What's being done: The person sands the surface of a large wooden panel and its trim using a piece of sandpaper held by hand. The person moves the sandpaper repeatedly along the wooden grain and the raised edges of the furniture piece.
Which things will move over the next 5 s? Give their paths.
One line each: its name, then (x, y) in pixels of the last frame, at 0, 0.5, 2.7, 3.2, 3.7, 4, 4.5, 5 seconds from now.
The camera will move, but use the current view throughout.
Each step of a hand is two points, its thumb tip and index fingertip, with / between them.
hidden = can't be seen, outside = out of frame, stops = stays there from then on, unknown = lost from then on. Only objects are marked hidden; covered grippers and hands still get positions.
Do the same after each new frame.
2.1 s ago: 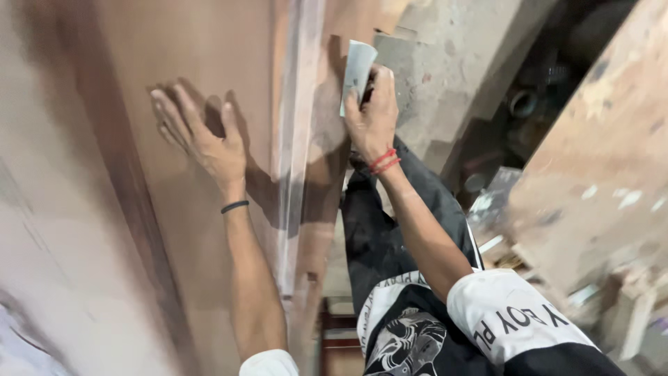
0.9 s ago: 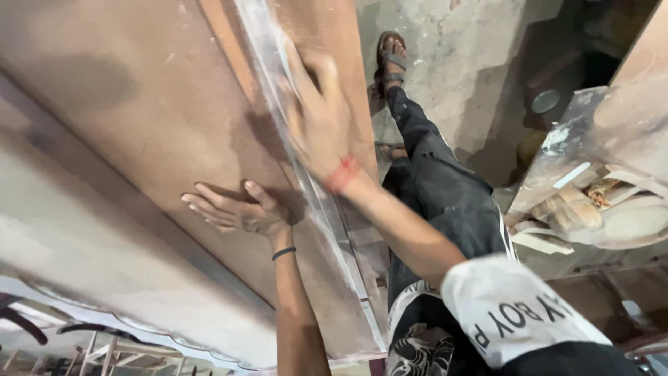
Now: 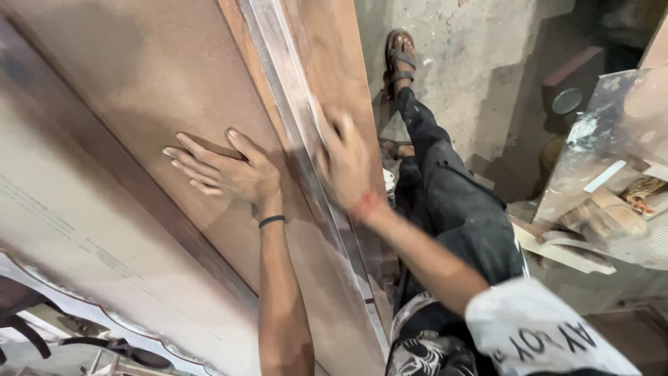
folded piece of sandpaper: (316, 118) hidden hidden (376, 210) (383, 233) (379, 218) (391, 285) (387, 268)
right hand: (319, 138)/(312, 100) (298, 77)/(292, 33) (349, 206)/(326, 188) (377, 224)/(364, 208) (385, 248)/(380, 236) (382, 234)/(381, 226) (394, 299)/(391, 284) (390, 279)/(387, 267)

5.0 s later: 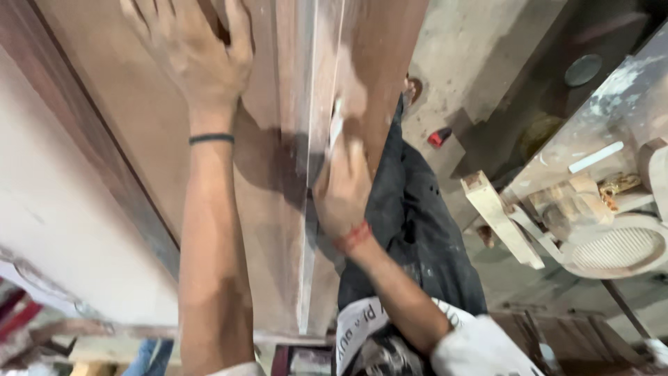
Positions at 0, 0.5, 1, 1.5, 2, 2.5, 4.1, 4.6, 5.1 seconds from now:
folded piece of sandpaper: (336, 126) (336, 112) (339, 95) (346, 50) outside outside hidden outside (329, 118)
right hand: (334, 152)/(337, 120) (331, 130)/(335, 114) (329, 124)/(333, 103) (332, 86)/(338, 62) (337, 22)/(340, 6) outside unknown

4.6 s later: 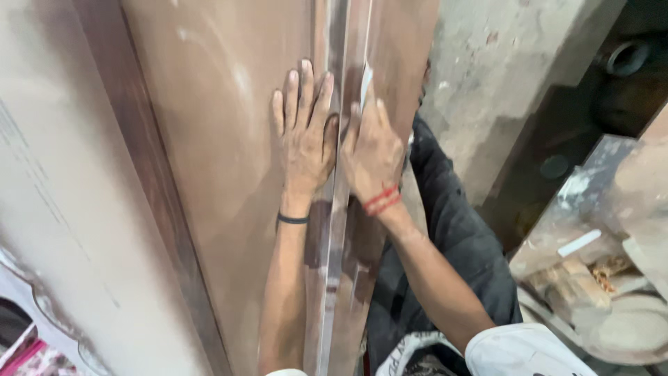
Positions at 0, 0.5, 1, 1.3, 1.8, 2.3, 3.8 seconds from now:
folded piece of sandpaper: (366, 86) (347, 234) (347, 248) (351, 241) (353, 247) (356, 254) (364, 16)
left hand: (331, 109)/(323, 67) (313, 200)/(301, 172) (309, 202)/(298, 174) (310, 203)/(298, 176) (310, 203)/(297, 176) (315, 208)/(303, 180) (315, 190)/(304, 162)
right hand: (356, 108)/(370, 77) (344, 256)/(352, 229) (342, 268)/(352, 241) (345, 243)/(351, 214) (348, 223)/(352, 195) (353, 276)/(359, 253) (393, 41)/(348, 23)

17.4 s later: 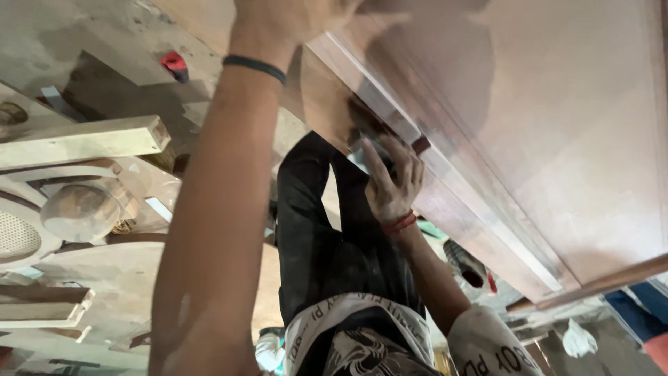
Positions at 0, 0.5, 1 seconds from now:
folded piece of sandpaper: (366, 155) (324, 136) (345, 156)
right hand: (378, 164)/(369, 143) (341, 155)/(338, 129) (358, 173)/(353, 135)

